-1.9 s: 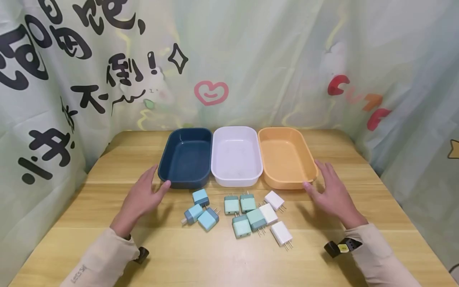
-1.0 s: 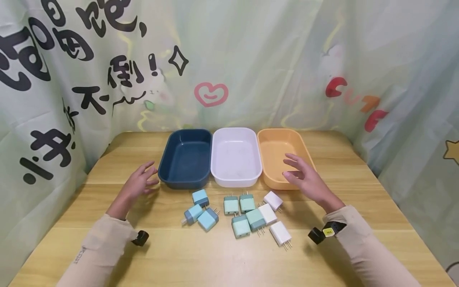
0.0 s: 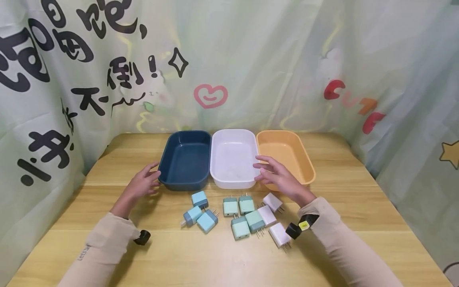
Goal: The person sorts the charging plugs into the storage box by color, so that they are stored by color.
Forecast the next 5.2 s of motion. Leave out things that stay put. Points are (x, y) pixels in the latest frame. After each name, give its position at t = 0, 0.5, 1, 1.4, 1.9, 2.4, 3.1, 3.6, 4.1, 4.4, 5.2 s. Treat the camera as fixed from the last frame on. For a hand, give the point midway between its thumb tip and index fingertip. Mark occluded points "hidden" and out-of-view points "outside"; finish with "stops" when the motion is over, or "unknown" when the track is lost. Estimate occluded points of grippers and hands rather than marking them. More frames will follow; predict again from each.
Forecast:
right hand: (261, 164) (249, 166) (236, 173) (225, 180) (215, 184) (208, 188) (203, 197) (204, 201) (204, 202) (205, 201) (206, 198)

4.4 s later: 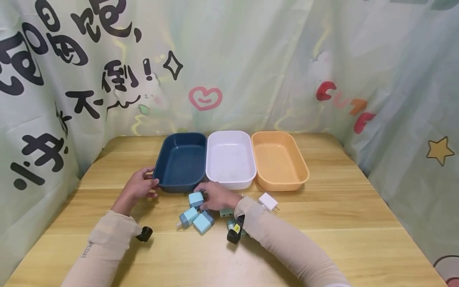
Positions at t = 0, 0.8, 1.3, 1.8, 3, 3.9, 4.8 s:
light blue charging plug: (196, 199) (197, 197) (196, 195) (194, 192) (192, 179) (189, 168) (185, 160)
right hand: (201, 201) (202, 199) (201, 197) (199, 194) (196, 182) (194, 169) (190, 161)

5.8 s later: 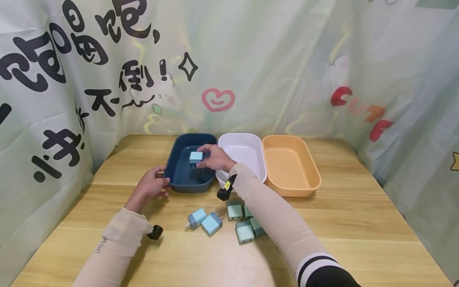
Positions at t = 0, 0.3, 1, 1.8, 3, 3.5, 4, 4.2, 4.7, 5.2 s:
light blue charging plug: (196, 158) (196, 158) (190, 176) stops
right hand: (200, 159) (201, 159) (205, 157) (210, 174) (215, 208) (214, 215) (215, 221) stops

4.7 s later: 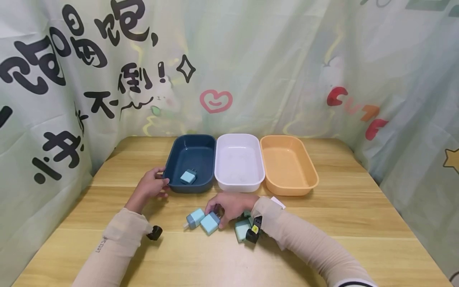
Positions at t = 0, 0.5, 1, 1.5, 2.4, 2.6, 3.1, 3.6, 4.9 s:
light blue charging plug: (210, 223) (211, 220) (213, 215) (211, 207) (206, 194) (205, 191) (203, 184) (202, 178) (200, 166)
right hand: (216, 225) (217, 221) (219, 216) (217, 208) (213, 195) (212, 192) (209, 185) (208, 178) (206, 166)

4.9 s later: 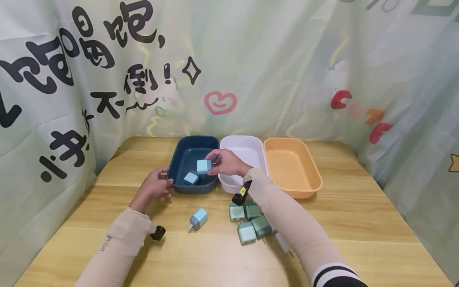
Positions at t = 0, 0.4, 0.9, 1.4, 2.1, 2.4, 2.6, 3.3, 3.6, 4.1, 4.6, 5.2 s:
right hand: (210, 167) (208, 163) (207, 160) (208, 160) (213, 161) (215, 165) (214, 169) (210, 179) (209, 185) (208, 199) (206, 208) (204, 216)

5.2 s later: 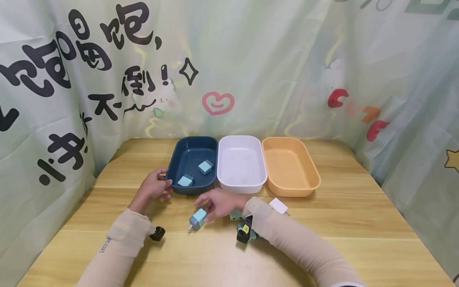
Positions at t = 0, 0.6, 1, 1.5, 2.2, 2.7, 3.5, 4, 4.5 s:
light blue charging plug: (198, 218) (198, 218) (198, 218) (197, 217) (196, 210) (195, 200) (194, 182) (195, 173) (194, 168)
right hand: (203, 216) (203, 220) (202, 222) (203, 223) (202, 213) (200, 203) (199, 182) (200, 173) (199, 169)

